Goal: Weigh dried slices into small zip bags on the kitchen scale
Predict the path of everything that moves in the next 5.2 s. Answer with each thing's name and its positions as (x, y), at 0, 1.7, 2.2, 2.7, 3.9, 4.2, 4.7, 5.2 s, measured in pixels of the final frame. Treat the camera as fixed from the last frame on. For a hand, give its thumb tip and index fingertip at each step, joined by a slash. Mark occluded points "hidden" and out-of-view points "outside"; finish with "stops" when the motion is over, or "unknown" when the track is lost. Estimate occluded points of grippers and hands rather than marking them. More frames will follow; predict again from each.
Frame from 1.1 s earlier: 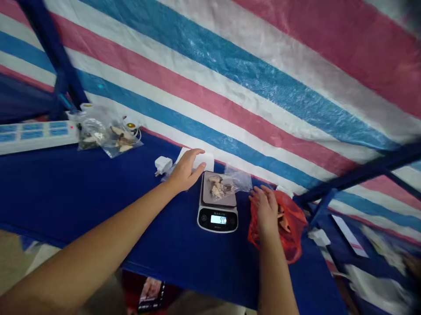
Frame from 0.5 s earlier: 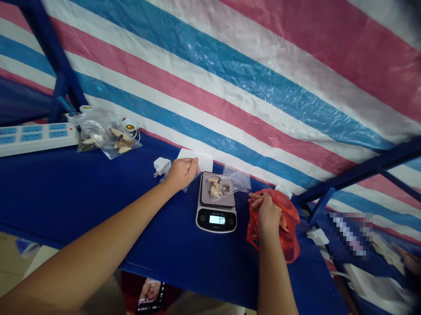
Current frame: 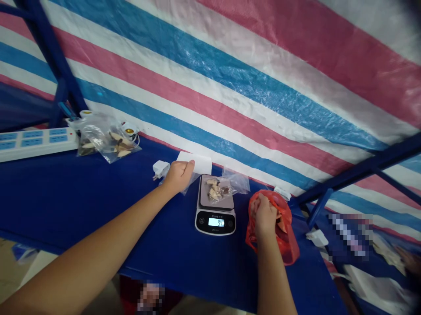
small clear zip bag: hidden (176, 180) (177, 183) (241, 261) (217, 242) (208, 245) (197, 261) (191, 271)
left hand: (194, 161)/(189, 179) (172, 160)/(181, 156) (194, 167)/(197, 170) (238, 229)/(237, 223) (238, 212)/(256, 205) (241, 230)/(254, 223) (239, 249)/(252, 254) (228, 282)/(245, 275)

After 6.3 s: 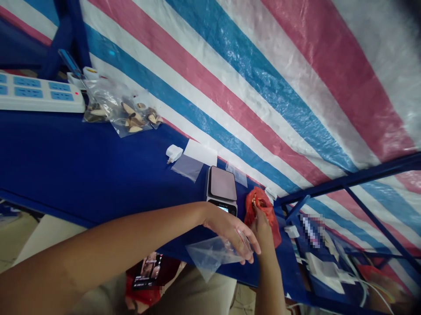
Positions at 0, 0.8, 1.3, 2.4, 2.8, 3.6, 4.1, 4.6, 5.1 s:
small clear zip bag: (216, 255) (217, 250) (226, 233) (236, 214) (225, 189) (219, 175) (218, 176) (220, 176) (223, 182)
handful of dried slices: hidden (261, 196) hidden (245, 198) (225, 197) (219, 183) (219, 185) (220, 186) (221, 192)
left hand: (251, 261)/(259, 259) (252, 256)/(258, 251) (258, 214)/(257, 213) (260, 210)/(259, 202) (235, 167)/(239, 163) (226, 151)/(231, 148) (226, 153)/(231, 149) (225, 154)/(230, 151) (227, 152)/(237, 161)
right hand: (255, 219)/(253, 207) (258, 193)/(258, 192) unknown

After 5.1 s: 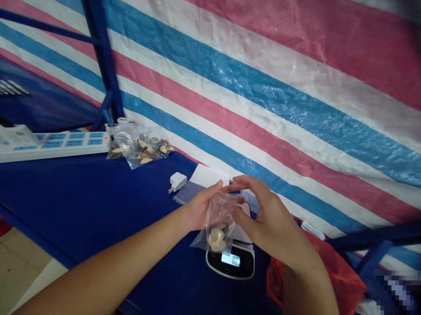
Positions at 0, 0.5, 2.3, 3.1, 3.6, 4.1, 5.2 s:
small clear zip bag: (218, 223) (236, 205) (236, 215) stops
handful of dried slices: (217, 237) (231, 208) stops
dried slice: hidden hidden hidden (269, 246) (265, 232) (242, 226) (242, 226)
left hand: (222, 181)/(241, 190) (224, 194)/(223, 185) (214, 183)/(214, 183) (218, 186)/(217, 186) stops
right hand: (237, 207)/(232, 186) (256, 198)/(257, 201) (304, 252)/(300, 249) (272, 239)/(274, 245) (270, 232)/(274, 237) (281, 227)/(277, 238) (267, 235)/(267, 233)

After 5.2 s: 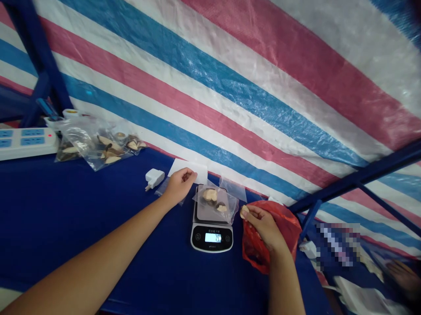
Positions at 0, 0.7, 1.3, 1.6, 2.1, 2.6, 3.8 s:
dried slice: (245, 212) (232, 210) hidden hidden hidden hidden hidden
left hand: (197, 175)/(194, 180) (205, 184)/(201, 189) (194, 171)/(191, 170) (193, 171)/(188, 165) (194, 173)/(181, 181) (193, 176)/(179, 183) (192, 178)/(180, 185)
right hand: (241, 212)/(241, 211) (232, 210)/(237, 211) (247, 205)/(247, 206) (246, 203)/(251, 210) (267, 210)/(270, 226) (257, 223)/(254, 224) (263, 214)/(260, 217)

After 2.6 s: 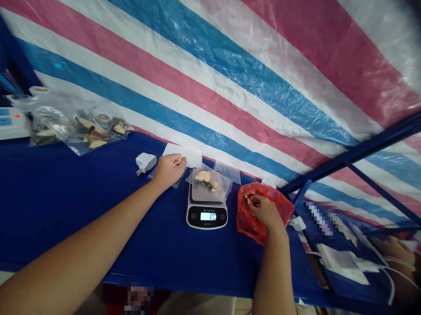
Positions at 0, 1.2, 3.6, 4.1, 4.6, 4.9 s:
right hand: (250, 202)/(247, 203) (257, 193)/(253, 197) (245, 200)/(243, 196) (249, 197)/(247, 196) (261, 197)/(259, 205) (262, 196)/(259, 204)

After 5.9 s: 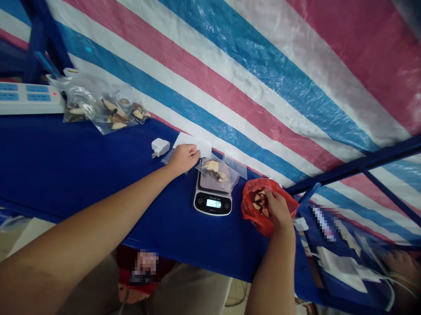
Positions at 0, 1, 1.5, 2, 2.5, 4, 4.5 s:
small clear zip bag: (217, 171) (217, 172) (218, 173) (217, 173) (217, 173) (217, 165) (201, 182)
handful of dried slices: (211, 165) (211, 166) (212, 166) (212, 166) (212, 166) (210, 171) (188, 193)
small dried slice: (262, 192) (238, 185) hidden hidden hidden hidden hidden
left hand: (198, 152)/(187, 155) (207, 157)/(200, 159) (204, 154)/(200, 157) (200, 148)/(197, 150) (199, 147)/(197, 149) (209, 143)/(208, 139) (218, 180)/(228, 158)
right hand: (263, 187)/(262, 196) (241, 187)/(241, 187) (245, 182)/(243, 182) (243, 182)/(241, 183) (245, 181)/(242, 183) (239, 154)/(235, 146) (221, 158)/(206, 147)

